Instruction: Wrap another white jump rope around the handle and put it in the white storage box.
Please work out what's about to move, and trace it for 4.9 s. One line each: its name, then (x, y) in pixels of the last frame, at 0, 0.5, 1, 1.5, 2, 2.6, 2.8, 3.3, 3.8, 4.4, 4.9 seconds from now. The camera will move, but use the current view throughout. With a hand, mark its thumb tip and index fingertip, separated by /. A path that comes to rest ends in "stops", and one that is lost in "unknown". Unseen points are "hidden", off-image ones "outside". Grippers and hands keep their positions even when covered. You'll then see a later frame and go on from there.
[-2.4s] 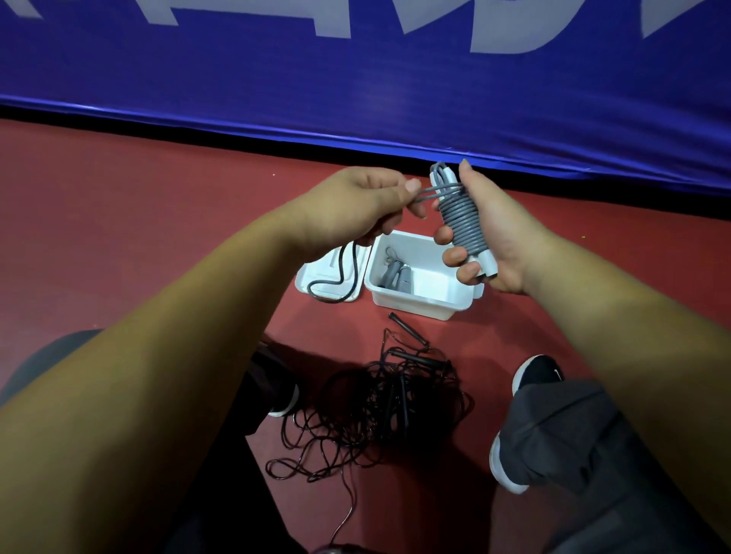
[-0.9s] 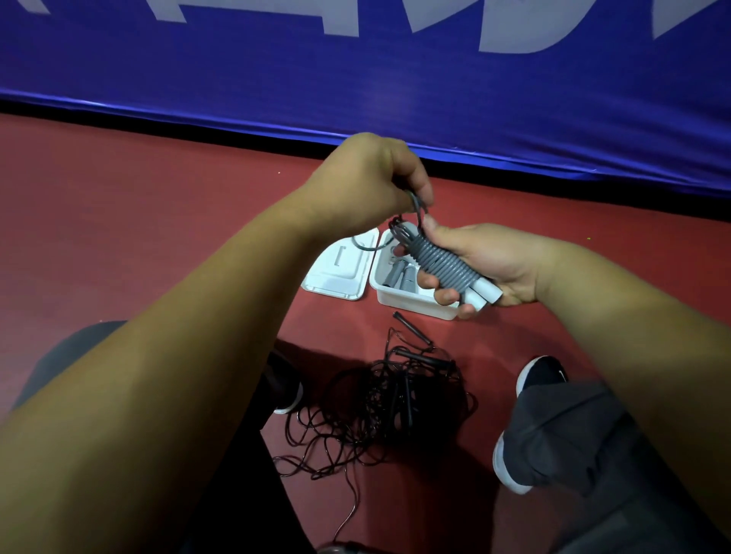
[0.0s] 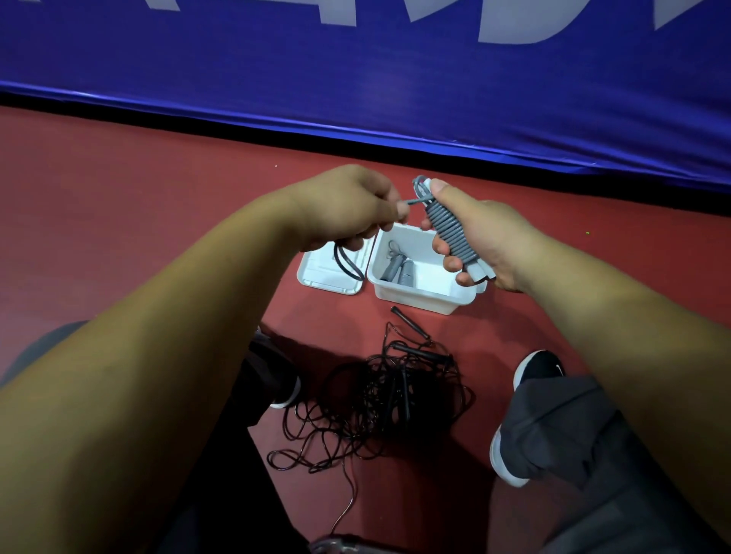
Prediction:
white-handled jump rope with gray cord: (450, 231) (450, 229) (442, 252) (453, 276) (443, 272) (439, 259) (438, 252) (445, 246) (448, 237) stops
left hand: (399, 211)/(394, 224) (390, 227)/(404, 232) (388, 260)/(383, 259) (400, 229)/(419, 232) (395, 218)/(414, 220) (389, 239)/(385, 244) (393, 236)/(388, 230) (414, 227)/(410, 244) (396, 221)/(412, 224) (395, 172)/(401, 183) (394, 191)/(395, 193)
right hand: (431, 179)/(420, 228) (429, 177)/(421, 228) (407, 213)/(408, 266) (409, 244)/(385, 299) (413, 232)/(408, 269) (416, 206)/(405, 250) (413, 204)/(406, 246) (420, 197)/(414, 242) (434, 191)/(424, 234) (430, 182)/(424, 223) (431, 186)/(423, 226)

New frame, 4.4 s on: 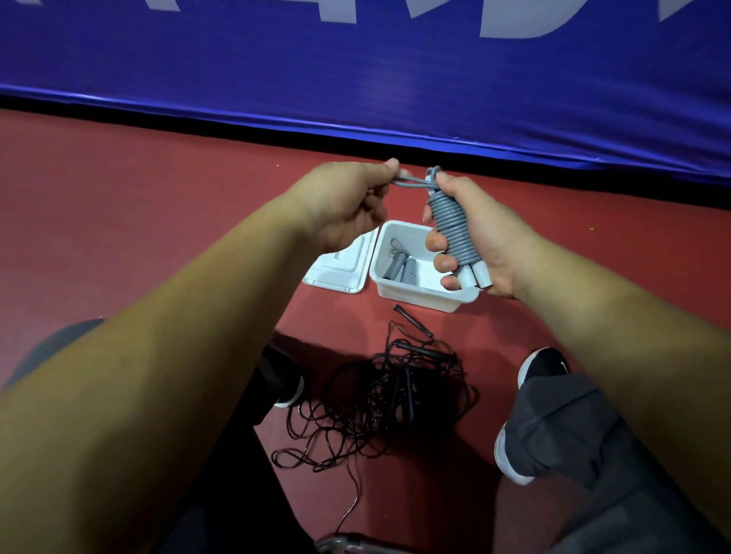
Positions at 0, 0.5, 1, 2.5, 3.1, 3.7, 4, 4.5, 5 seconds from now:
white-handled jump rope with gray cord: (453, 228) (452, 232) (444, 247) (458, 277) (463, 269) (461, 255) (461, 261) stops
left hand: (396, 169)/(402, 180) (396, 188)/(397, 191) (409, 201)/(415, 197) (417, 208)/(428, 196) (432, 220)/(438, 212) (424, 203)/(427, 210) (441, 202)/(431, 216) (438, 218)/(427, 227) (444, 207)/(433, 231)
right hand: (432, 179)/(426, 221) (432, 183)/(425, 224) (418, 197)/(406, 242) (419, 232)/(415, 248) (451, 196)/(418, 245) (455, 185)/(429, 226) (453, 191)/(432, 228) (446, 197)/(429, 232) (464, 194)/(434, 239)

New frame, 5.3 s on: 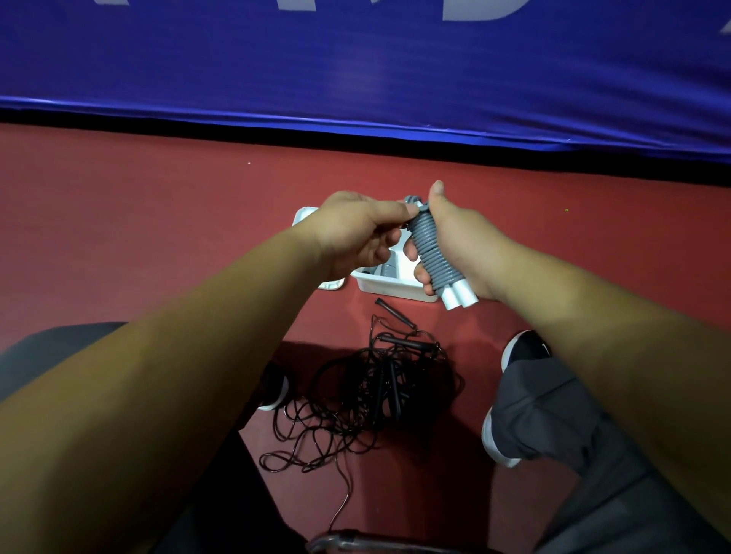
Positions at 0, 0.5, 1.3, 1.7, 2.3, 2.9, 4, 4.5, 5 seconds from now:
white-handled jump rope with gray cord: (434, 252) (431, 256) (435, 253) (427, 251) (434, 252) (442, 249) (432, 234) (442, 240) (443, 253)
left hand: (416, 213)/(410, 221) (406, 209)/(399, 221) (423, 204)/(410, 217) (404, 211)/(399, 220) (404, 209)/(399, 209) (404, 209)/(405, 212) (395, 216)/(385, 231) (415, 186)/(414, 200) (409, 210)/(399, 216)
right hand: (432, 182)/(404, 235) (416, 191)/(398, 217) (426, 187)/(405, 225) (415, 192)/(400, 209) (415, 192)/(413, 217) (412, 190)/(406, 233) (404, 232)/(425, 213) (406, 222)/(415, 214) (414, 231)/(424, 227)

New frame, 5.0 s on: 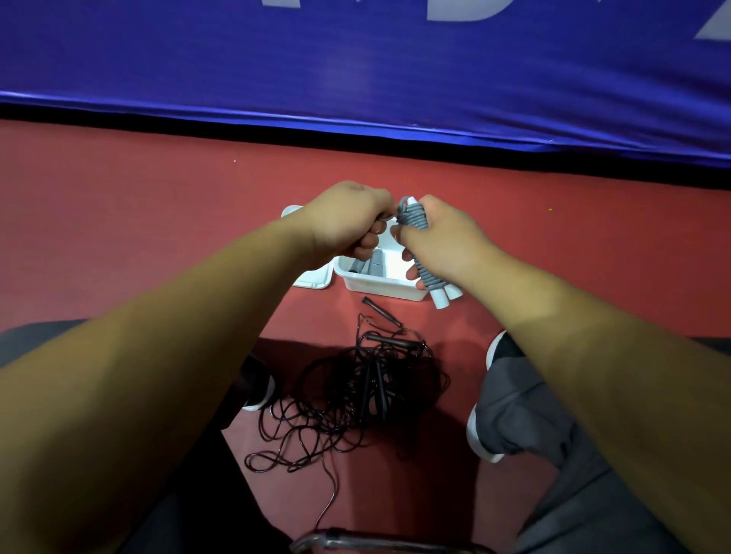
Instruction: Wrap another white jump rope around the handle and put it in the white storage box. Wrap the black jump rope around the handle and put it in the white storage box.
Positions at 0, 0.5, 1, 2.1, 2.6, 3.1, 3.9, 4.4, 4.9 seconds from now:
white-handled jump rope with gray cord: (424, 251) (420, 251) (414, 244) (408, 242) (395, 262) stops
left hand: (390, 209)/(379, 214) (372, 205)/(374, 209) (372, 197)/(375, 204) (344, 240)/(350, 247) (341, 242)/(351, 242) (333, 247)/(343, 247) (362, 335)/(371, 314) (353, 306)/(343, 308) (333, 282)/(320, 287)
right hand: (396, 229)/(405, 226) (399, 247)/(407, 232) (395, 235)/(396, 230) (401, 239)/(410, 242) (393, 258)/(398, 258) (399, 260)/(397, 261) (410, 331)/(394, 323) (386, 315)/(386, 320) (384, 302)/(397, 306)

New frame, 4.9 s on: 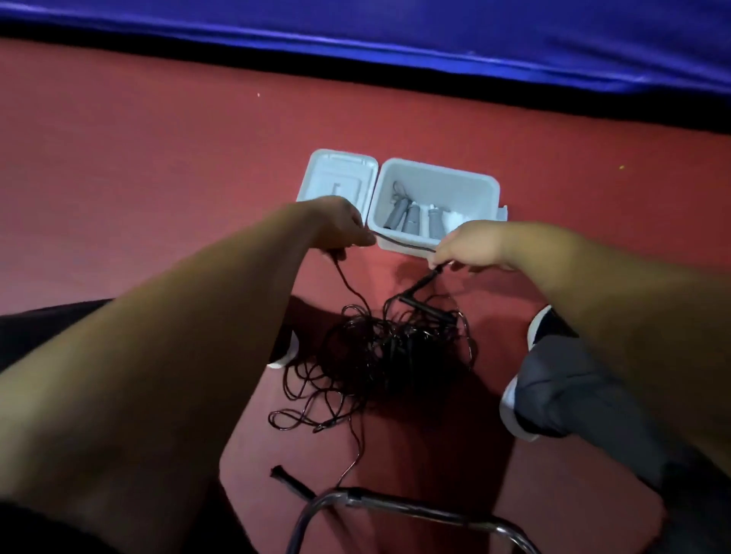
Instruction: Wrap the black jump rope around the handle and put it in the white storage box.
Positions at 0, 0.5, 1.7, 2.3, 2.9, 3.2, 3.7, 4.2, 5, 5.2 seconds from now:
black jump rope: (420, 280) (545, 188) (543, 139) (490, 195) (539, 119) (536, 150) (505, 198) (521, 153) (523, 133) (524, 128)
left hand: (373, 238)/(357, 244) (411, 14)/(404, 38) (460, 192)/(457, 221) outside (441, 177)/(455, 179) (448, 89)/(454, 104) (376, 8)/(414, 29) (425, 173)/(453, 166) (444, 213)/(440, 193) (436, 185)/(439, 209)
right hand: (429, 266)/(442, 270) (521, 60)/(496, 79) (543, 35)/(552, 37) (451, 160)/(432, 154) outside (532, 24)/(509, 47) (439, 137)/(440, 147) (500, 47)/(480, 72) outside outside

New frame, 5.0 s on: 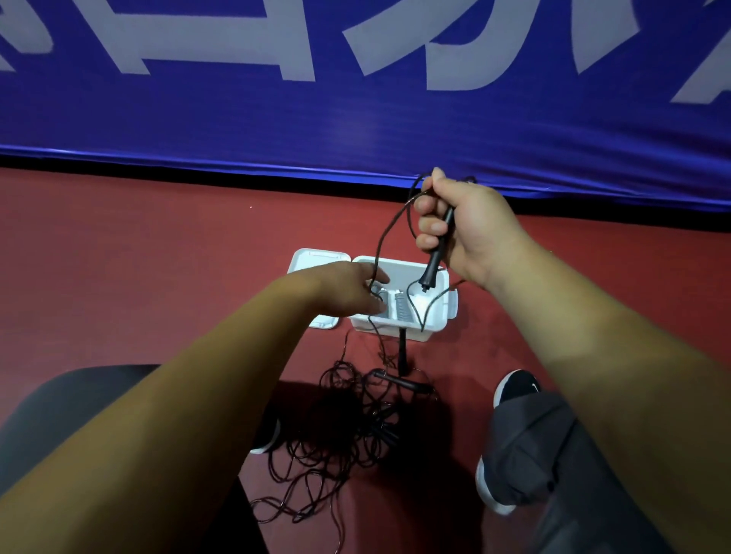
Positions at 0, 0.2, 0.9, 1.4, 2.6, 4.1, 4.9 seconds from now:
black jump rope: (437, 248) (438, 245) (430, 302) (441, 236) (400, 293) (429, 295) (444, 239)
left hand: (386, 306)/(384, 290) (379, 286)/(383, 303) (334, 179)/(361, 196) (380, 302)/(390, 295) (331, 187)/(337, 187) (362, 194)/(375, 196) (379, 263)/(383, 277)
right hand: (431, 174)/(427, 188) (439, 168)/(425, 181) (380, 269)/(377, 288) (436, 164)/(424, 178) (363, 261)/(357, 275) (385, 269)/(376, 282) (447, 170)/(424, 182)

